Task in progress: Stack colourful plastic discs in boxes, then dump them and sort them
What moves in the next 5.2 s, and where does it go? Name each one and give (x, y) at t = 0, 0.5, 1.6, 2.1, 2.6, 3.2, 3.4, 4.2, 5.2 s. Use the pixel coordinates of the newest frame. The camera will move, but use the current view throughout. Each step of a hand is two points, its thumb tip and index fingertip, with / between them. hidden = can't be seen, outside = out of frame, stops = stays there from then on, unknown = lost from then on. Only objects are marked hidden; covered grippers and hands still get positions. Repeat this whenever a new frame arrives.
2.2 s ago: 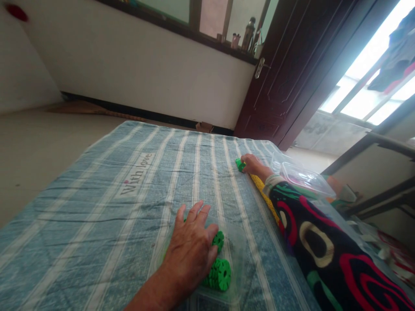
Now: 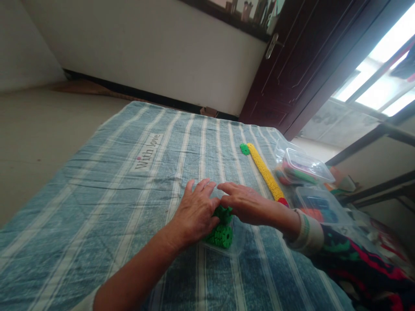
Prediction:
clear plastic box of green discs: (213, 228) (213, 228) (213, 228) (201, 230) (196, 230) (200, 227) (202, 226) (205, 222) (202, 222)
left hand: (216, 218)/(221, 206) (218, 219)/(220, 207) (202, 213)/(209, 203) (193, 192)/(197, 179) (192, 192)/(198, 185) stops

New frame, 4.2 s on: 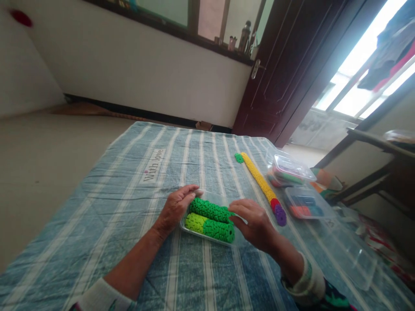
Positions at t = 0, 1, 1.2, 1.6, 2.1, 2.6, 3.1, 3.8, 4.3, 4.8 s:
green plastic disc: (240, 160) (240, 160) (240, 160) (240, 160) (240, 160) (235, 159) (232, 228) (223, 236) (217, 232) (223, 233)
right hand: (231, 216)/(227, 215) (211, 214)/(213, 207) (225, 196)/(225, 190) (247, 174)/(246, 174) (239, 159)/(236, 156) (238, 159)/(235, 158) (237, 234)/(238, 237) (226, 239)/(234, 242) (223, 232)/(227, 238) (227, 227)/(227, 235)

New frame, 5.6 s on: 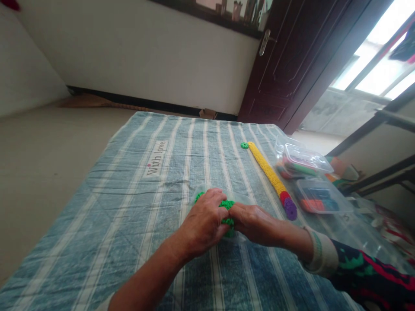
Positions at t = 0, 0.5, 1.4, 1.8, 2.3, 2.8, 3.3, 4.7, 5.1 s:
green plastic disc: (244, 145) (244, 145) (244, 145) (244, 145) (241, 143) (242, 197) (233, 221) hidden hidden
left hand: (227, 227)/(231, 222) (226, 231)/(232, 227) (224, 230)/(229, 230) (219, 228)/(222, 231) (218, 229)/(222, 232) (225, 226)/(228, 231) (223, 225)/(229, 221) (214, 247)/(218, 208) (216, 242)/(219, 206)
right hand: (234, 223)/(230, 224) (235, 222)/(233, 223) (249, 163)/(246, 163) (247, 143)/(242, 143) (244, 145)/(238, 145) (240, 195)/(239, 198) (239, 223)/(238, 229) (262, 218)/(258, 219) (262, 218)/(257, 219)

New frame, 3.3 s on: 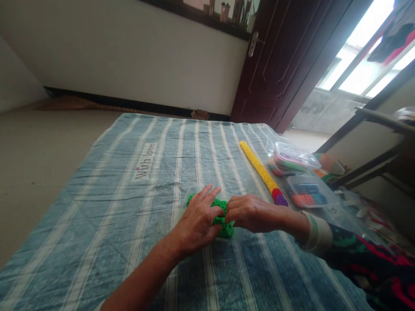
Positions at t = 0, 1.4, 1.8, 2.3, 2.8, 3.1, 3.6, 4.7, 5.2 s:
clear plastic box of green discs: (211, 218) (211, 218) (211, 218) (211, 218) (211, 218) (211, 218) (209, 209) hidden hidden
left hand: (216, 226)/(222, 222) (208, 249)/(210, 210) (209, 244)/(212, 208) (228, 248)/(231, 210) (232, 251)/(237, 214) (210, 253)/(209, 202) (189, 199)/(190, 194) unknown
right hand: (232, 223)/(231, 229) (255, 217)/(251, 218) (255, 217)/(250, 218) (253, 219)/(247, 220) (252, 220)/(247, 221) (253, 219)/(248, 218) (243, 214)/(238, 209) (335, 234)/(324, 232) (342, 244)/(331, 242)

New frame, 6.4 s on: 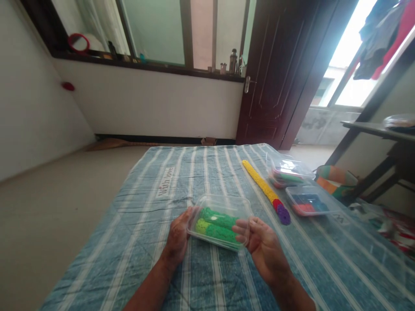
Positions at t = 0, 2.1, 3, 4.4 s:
clear plastic box of green discs: (218, 229) (241, 216) (306, 190) (309, 194)
clear plastic lid: (219, 222) (243, 210) (308, 183) (314, 189)
left hand: (193, 208)/(201, 208) (221, 201)/(220, 199) (286, 172)/(283, 173) (259, 154)/(256, 155)
right hand: (250, 221)/(250, 224) (271, 215)/(271, 215) (339, 188)/(335, 192) (245, 220)/(249, 228)

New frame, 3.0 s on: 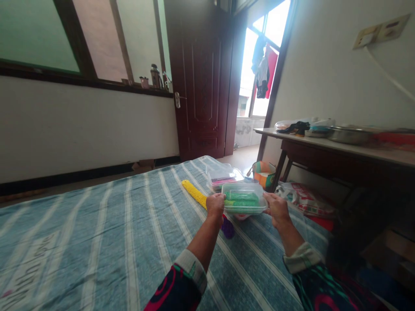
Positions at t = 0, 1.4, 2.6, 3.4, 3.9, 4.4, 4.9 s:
empty clear plastic box: hidden (201, 175) (176, 179) (141, 251) (146, 251) (148, 271) (148, 271)
left hand: (224, 190)/(223, 190) (197, 177)/(196, 179) (162, 186)/(162, 184) (104, 259)/(110, 254) (103, 279)/(109, 270) (111, 307)/outside (111, 310)/outside
right hand: (263, 192)/(262, 195) (188, 273)/(194, 282) (189, 277)/(191, 281) (195, 268)/(195, 275) (211, 247)/(213, 258) (226, 235)/(225, 225) (224, 231)/(225, 225)

